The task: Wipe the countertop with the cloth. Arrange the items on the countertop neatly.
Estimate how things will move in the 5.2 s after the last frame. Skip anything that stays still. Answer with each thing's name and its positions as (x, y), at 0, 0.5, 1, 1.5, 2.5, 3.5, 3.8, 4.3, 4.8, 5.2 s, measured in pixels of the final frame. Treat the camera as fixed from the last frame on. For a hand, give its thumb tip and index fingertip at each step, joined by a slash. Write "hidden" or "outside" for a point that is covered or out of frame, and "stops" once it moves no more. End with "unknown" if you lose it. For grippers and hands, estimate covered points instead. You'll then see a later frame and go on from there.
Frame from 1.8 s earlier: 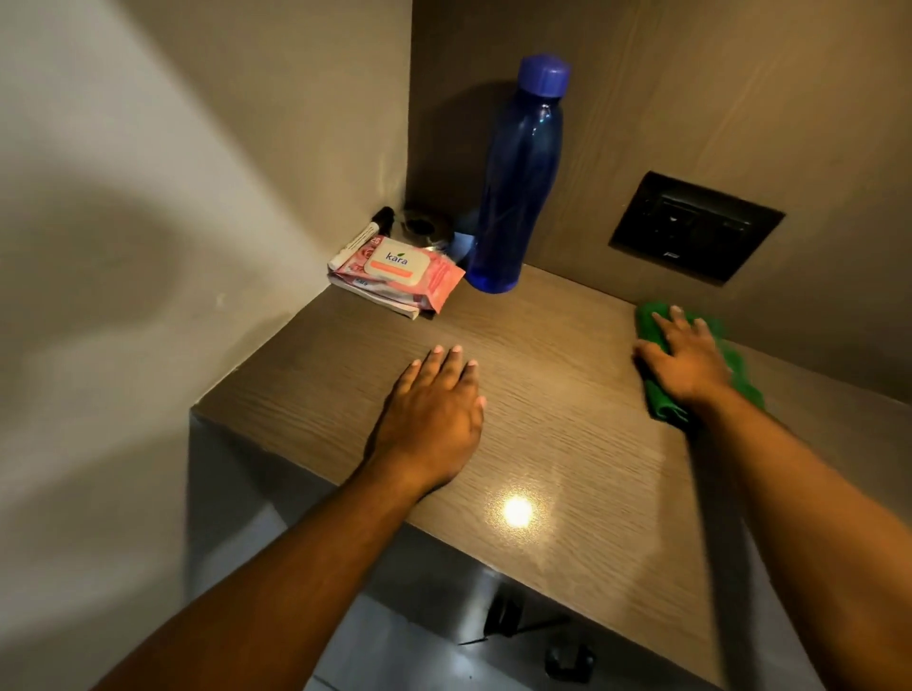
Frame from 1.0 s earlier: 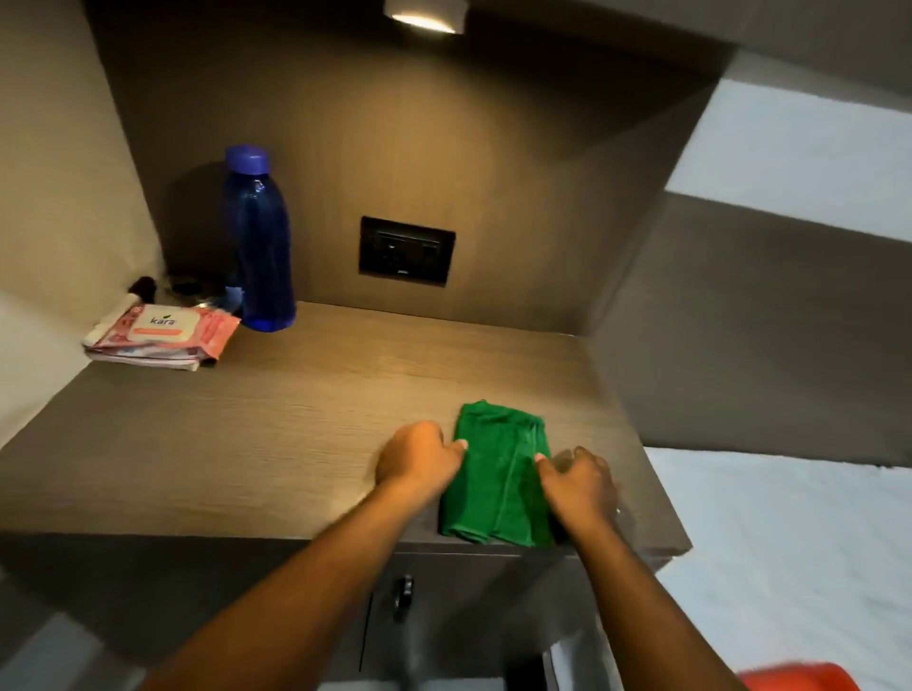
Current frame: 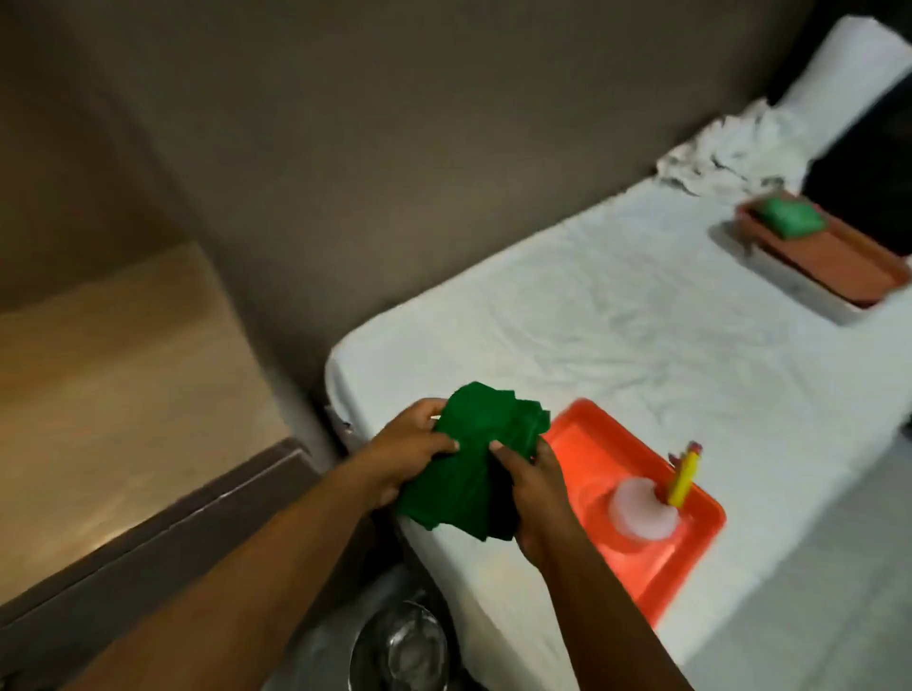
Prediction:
green cloth: (475, 460) (589, 456) (587, 462) hidden hidden hidden hidden hidden hidden hidden
left hand: (454, 447)/(461, 413) (552, 474)/(557, 457) (470, 439)/(464, 418) outside outside outside outside outside outside outside
right hand: (488, 449)/(491, 429) (570, 483)/(583, 464) (530, 425)/(508, 450) outside outside outside outside outside outside outside

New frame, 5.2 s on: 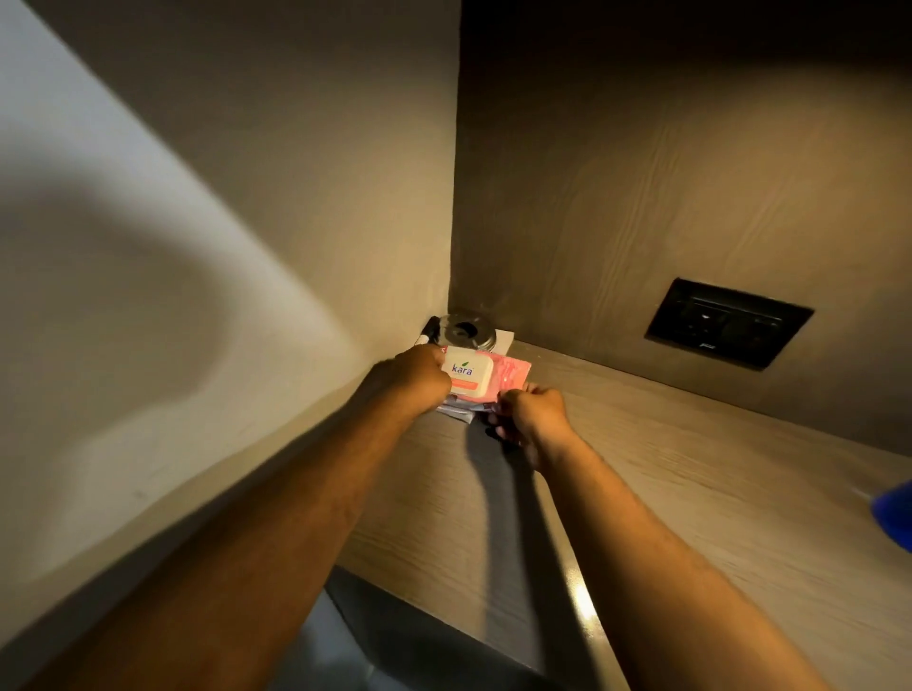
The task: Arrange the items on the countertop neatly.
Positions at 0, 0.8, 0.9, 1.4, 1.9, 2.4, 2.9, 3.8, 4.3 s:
pink wet wipes pack: (475, 376) (610, 422) (658, 438) (677, 466) (675, 465) (683, 471) stops
white marker with black cap: (426, 336) (476, 411) (524, 416) (522, 502) (529, 519) (545, 511) stops
round steel ashtray: (467, 332) (467, 332) (467, 332) (467, 332) (467, 332) (476, 337) (508, 365) (552, 410) (552, 410)
white paperback book: (494, 346) (494, 346) (494, 346) (494, 346) (494, 346) (494, 346) (494, 346) (430, 341) (394, 339)
left hand: (444, 377)/(444, 361) (500, 392)/(484, 386) (546, 411)/(524, 406) (541, 505)/(524, 492) (538, 496)/(515, 493) (488, 365)/(473, 328) (503, 400)/(502, 375) (435, 383)/(425, 359) (422, 393)/(416, 367)
right hand: (503, 401)/(501, 398) (665, 466)/(649, 449) (716, 491)/(698, 470) (752, 500)/(735, 497) (754, 451)/(774, 473) (511, 404)/(531, 404) (528, 367)/(522, 376) (457, 377)/(464, 376) (462, 373)/(461, 373)

